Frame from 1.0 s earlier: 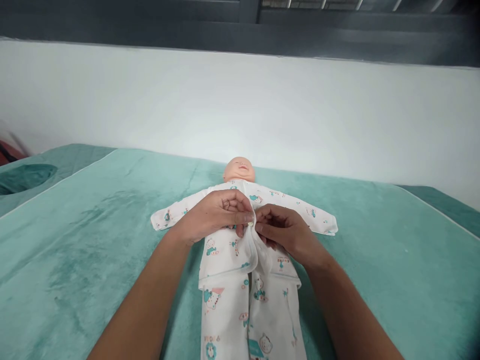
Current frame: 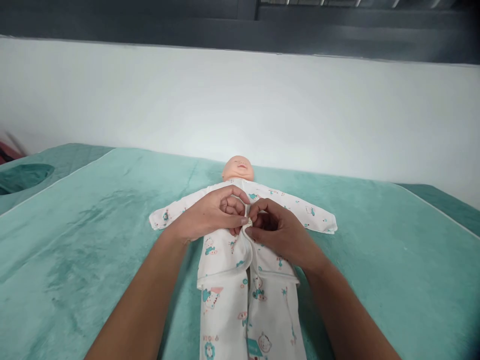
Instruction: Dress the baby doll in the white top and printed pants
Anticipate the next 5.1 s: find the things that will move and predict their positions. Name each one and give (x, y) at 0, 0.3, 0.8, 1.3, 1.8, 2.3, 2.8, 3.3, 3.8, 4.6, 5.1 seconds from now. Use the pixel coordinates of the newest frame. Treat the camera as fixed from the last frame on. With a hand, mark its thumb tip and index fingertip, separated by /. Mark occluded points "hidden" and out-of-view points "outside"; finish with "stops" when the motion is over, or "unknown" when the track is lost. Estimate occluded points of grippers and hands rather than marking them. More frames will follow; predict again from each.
white printed baby top: (241, 232) (240, 232) (246, 231) (245, 235) (245, 242) (244, 223) (244, 224) (241, 223) (243, 220) (245, 224) (245, 224)
printed baby pants: (250, 325) (250, 325) (250, 325) (250, 325) (250, 325) (250, 325) (250, 325) (250, 325) (250, 325) (250, 325) (248, 338)
left hand: (250, 221)/(251, 207) (248, 221)/(249, 210) (238, 212)/(238, 209) (195, 290)/(208, 276) (176, 287)/(186, 286) (159, 217)/(161, 200) (143, 211)/(145, 205) (187, 211)/(185, 195) (175, 213)/(171, 201) outside outside
right hand: (249, 229)/(252, 221) (252, 219)/(252, 221) (259, 224)/(261, 228) (295, 289)/(285, 278) (311, 310)/(303, 310) (319, 216)/(317, 213) (331, 204)/(326, 205) (285, 204)/(280, 193) (310, 216)/(310, 205) outside outside

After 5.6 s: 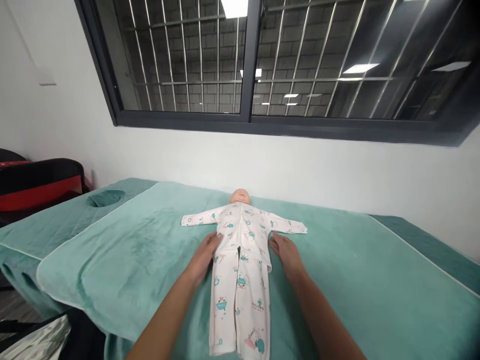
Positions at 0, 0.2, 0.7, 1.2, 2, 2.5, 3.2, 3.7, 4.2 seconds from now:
white printed baby top: (242, 227) (242, 226) (243, 213) stops
printed baby pants: (240, 300) (240, 291) (242, 270) stops
left hand: (222, 236)/(220, 233) (230, 234)/(225, 227) (231, 220)/(227, 212) (229, 224)/(230, 234) (225, 207)/(225, 202) (227, 211)/(226, 207) (171, 236)/(172, 226) (117, 242)/(117, 232) (173, 228)/(170, 221)

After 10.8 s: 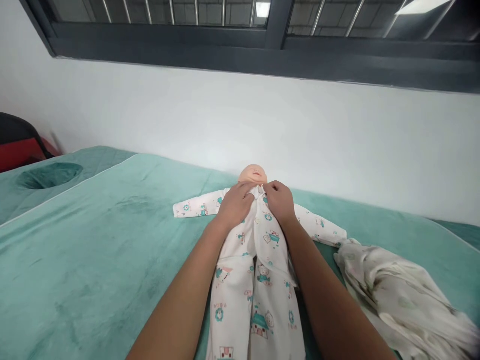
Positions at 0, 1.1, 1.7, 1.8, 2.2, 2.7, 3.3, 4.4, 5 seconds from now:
white printed baby top: (255, 222) (255, 225) (255, 223) (255, 223) (255, 225) (256, 226) (257, 226) (264, 223) (289, 230)
left hand: (250, 195)/(262, 186) (250, 205)/(262, 200) (250, 205)/(261, 203) (251, 206)/(260, 200) (257, 220)/(262, 216) (257, 219)/(261, 219) (258, 221)/(262, 224) (262, 217)/(251, 217) (217, 194)/(216, 202)
right hand: (266, 186)/(267, 195) (264, 209)/(264, 213) (266, 206)/(266, 210) (269, 206)/(269, 210) (261, 227)/(273, 236) (272, 233)/(275, 239) (270, 219)/(270, 224) (300, 204)/(304, 218) (333, 244)/(342, 259)

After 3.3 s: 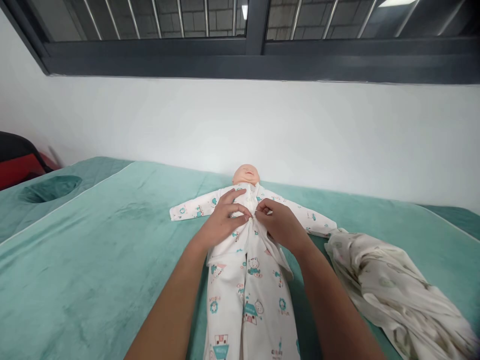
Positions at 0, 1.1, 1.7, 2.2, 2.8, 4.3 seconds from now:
white printed baby top: (250, 223) (257, 219) (281, 225) (283, 226) (285, 220) (212, 226)
left hand: (248, 217)/(252, 219) (251, 213)/(242, 213) (209, 195)/(208, 202) (215, 198)/(215, 189) (203, 210)/(211, 193) (209, 191)/(210, 198)
right hand: (260, 215)/(260, 219) (286, 198)/(292, 211) (323, 234)/(332, 248) (314, 232)/(313, 227) (286, 250)/(285, 222) (234, 196)/(231, 191)

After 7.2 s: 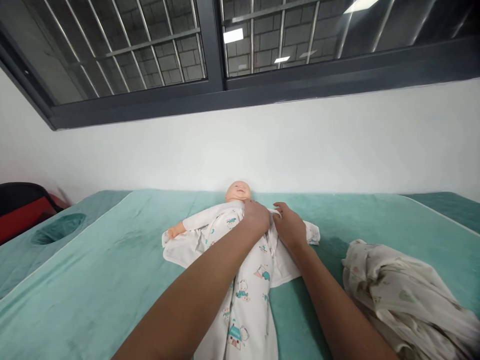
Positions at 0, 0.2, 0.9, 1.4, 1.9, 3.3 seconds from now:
baby doll: (237, 200) (233, 200) (218, 199) (228, 209) stops
white printed baby top: (279, 252) (274, 251) (269, 247) (269, 253) stops
printed baby pants: (240, 290) (240, 290) (240, 290) (240, 290) (222, 285) (218, 350)
left hand: (264, 225)/(262, 216) (259, 223)/(257, 213) (246, 213)/(247, 204) (216, 214)/(217, 210) (208, 224)/(204, 237) (188, 277)/(184, 279)
right hand: (278, 215)/(273, 206) (282, 217)/(276, 202) (293, 211)/(295, 206) (253, 213)/(251, 207) (238, 221)/(246, 228) (241, 275)/(257, 283)

